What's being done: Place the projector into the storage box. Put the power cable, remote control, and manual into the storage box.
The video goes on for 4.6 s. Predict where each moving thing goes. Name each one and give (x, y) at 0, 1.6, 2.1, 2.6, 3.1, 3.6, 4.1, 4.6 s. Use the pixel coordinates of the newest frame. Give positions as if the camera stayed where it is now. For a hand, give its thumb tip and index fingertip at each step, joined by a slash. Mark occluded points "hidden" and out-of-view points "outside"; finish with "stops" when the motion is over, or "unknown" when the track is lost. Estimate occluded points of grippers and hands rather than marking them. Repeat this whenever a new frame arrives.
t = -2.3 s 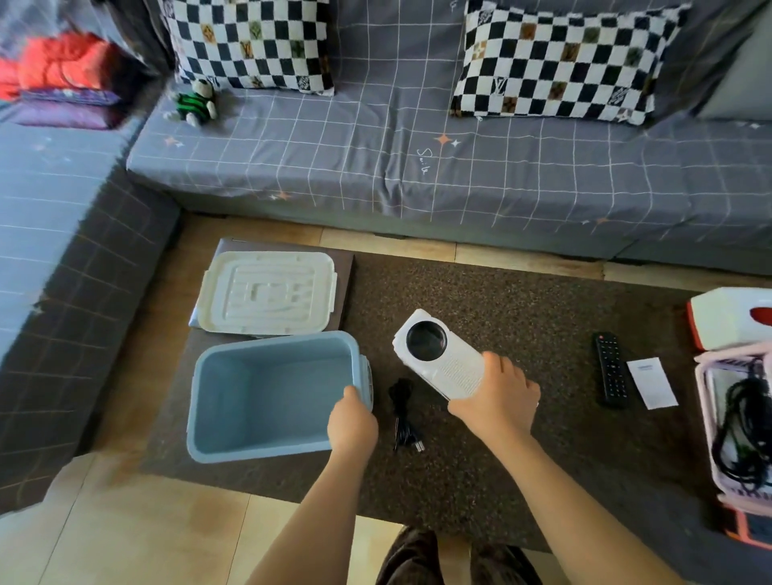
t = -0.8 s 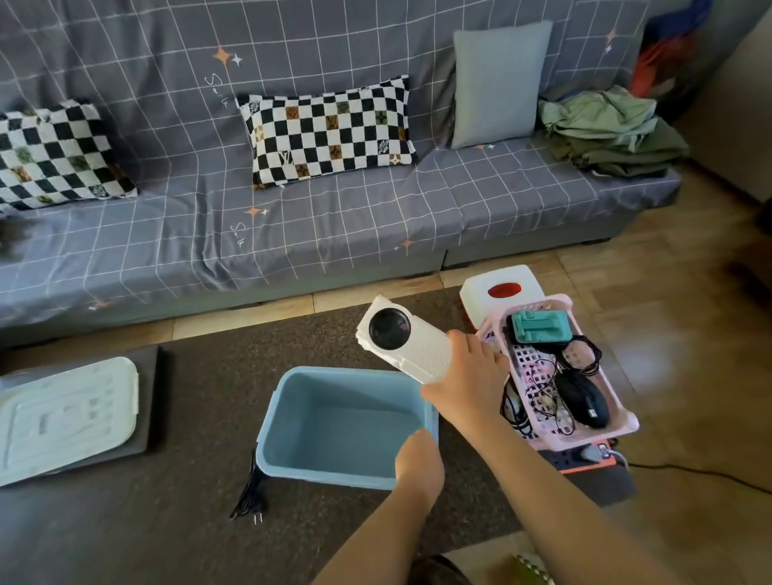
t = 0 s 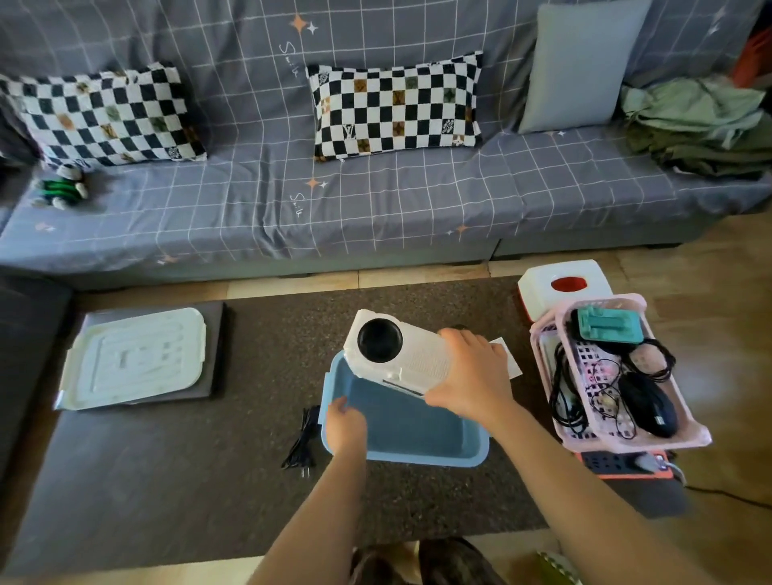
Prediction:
white projector: (404, 357) (410, 435) stops
black power cable: (302, 441) (314, 417) (309, 425) (360, 340) (375, 400) (378, 393) (381, 387) (381, 387)
left hand: (349, 416)/(347, 398) (301, 419)/(305, 420) unknown
right hand: (423, 392)/(435, 335) (321, 403)/(317, 392) (285, 427)/(302, 425) (333, 353)/(337, 355) (375, 398)/(376, 392) (396, 381)/(389, 393) (463, 352)/(466, 349) (460, 366)/(461, 366)

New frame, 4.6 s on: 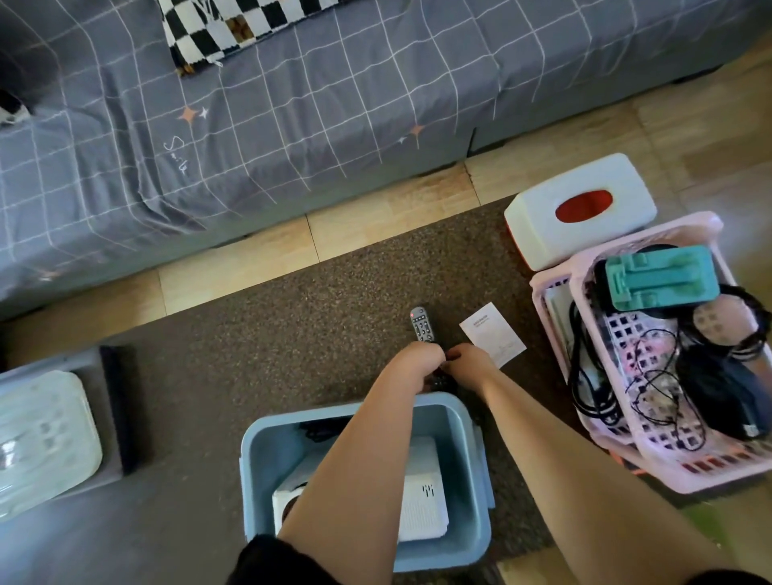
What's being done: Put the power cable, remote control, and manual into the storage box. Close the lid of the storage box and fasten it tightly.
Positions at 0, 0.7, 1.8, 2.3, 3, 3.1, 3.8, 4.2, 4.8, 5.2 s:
black remote control: (426, 335) (405, 308) (335, 454) (358, 453) (318, 469) (312, 471) (312, 471) (312, 471) hidden hidden
white paper manual: (493, 334) (488, 334) (391, 423) (412, 419) (437, 415) (440, 414) (440, 414) (440, 414) hidden hidden
white box lid with handle: (39, 441) (39, 441) (39, 441) (39, 441) (39, 441) (39, 441) (39, 441) (57, 458) outside (165, 348)
left hand: (440, 365)/(439, 360) (419, 320)/(415, 321) (309, 473)/(326, 432) (332, 459)/(350, 449) (296, 440)/(305, 443) (236, 438)/(250, 450) (118, 486)/(119, 466) (86, 495)/(90, 486) outside outside
right hand: (440, 363)/(443, 354) (475, 368)/(503, 325) (415, 434)/(406, 427) (374, 448)/(370, 445) (309, 451)/(317, 449) (251, 445)/(264, 452) (99, 487)/(105, 466) (92, 482)/(107, 470) outside (82, 572)/(95, 490)

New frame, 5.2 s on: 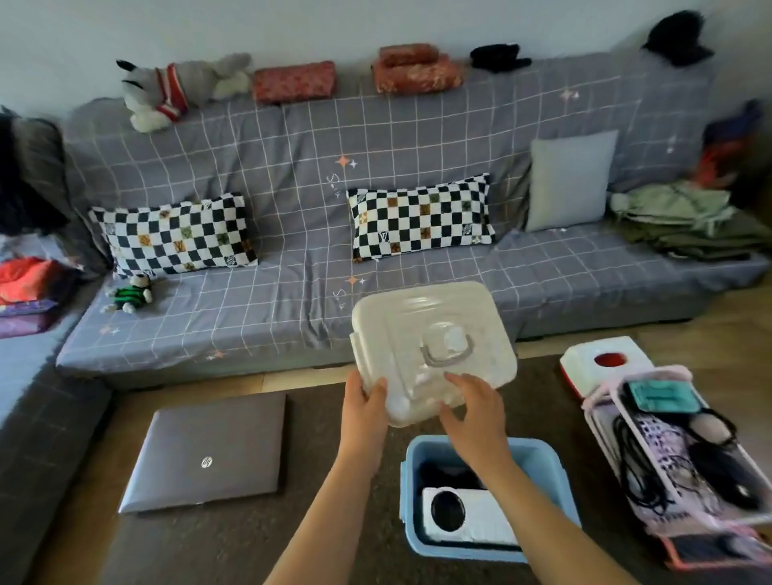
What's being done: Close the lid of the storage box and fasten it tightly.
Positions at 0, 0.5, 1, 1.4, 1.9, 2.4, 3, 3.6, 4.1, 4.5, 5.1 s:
white box lid with handle: (433, 351) (486, 473) (488, 496) (488, 496) (487, 499) (486, 499) (486, 501) (487, 500) (487, 495) stops
left hand: (381, 379)/(380, 366) (406, 454)/(411, 438) (409, 495)/(407, 506) (414, 493)/(417, 501) (415, 500)/(402, 489) (419, 529)/(397, 475) (419, 500)/(387, 483) (420, 501)/(405, 494) (417, 494)/(412, 501) (467, 495)/(466, 490) (481, 500)/(480, 500)
right hand: (437, 400)/(443, 373) (561, 478)/(581, 471) (559, 484)/(566, 479) (558, 489)/(568, 478) (558, 499)/(572, 477) (551, 520)/(572, 471) (562, 494)/(571, 483) (562, 495)/(570, 501) (569, 491)/(569, 506) (521, 489)/(518, 486) (498, 499)/(492, 494)

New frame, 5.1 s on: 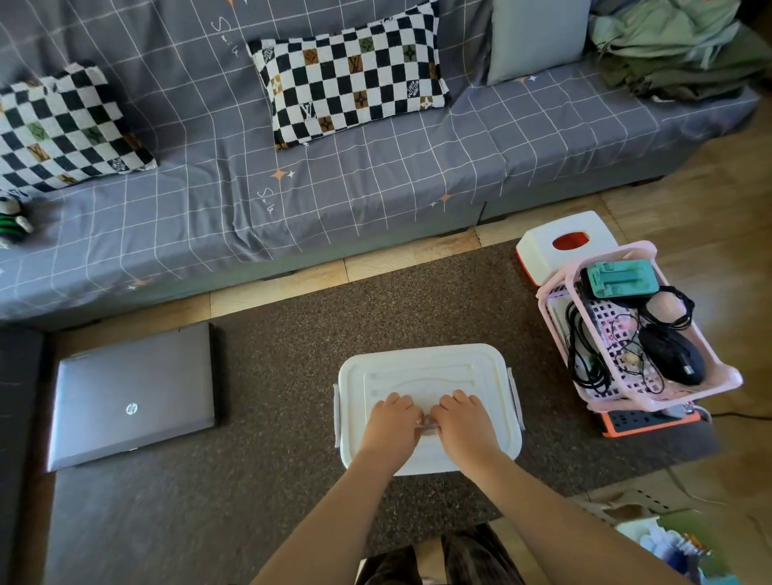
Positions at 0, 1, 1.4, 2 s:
blue storage box: (428, 416) (399, 385) (372, 349) (370, 342)
white box lid with handle: (428, 408) (399, 378) (372, 342) (370, 335)
left hand: (417, 417)/(418, 415) (377, 372)/(383, 370) (346, 335)/(356, 334) (350, 339)/(359, 332)
right hand: (434, 415)/(431, 408) (400, 367)/(392, 364) (374, 332)/(366, 333) (381, 332)/(368, 330)

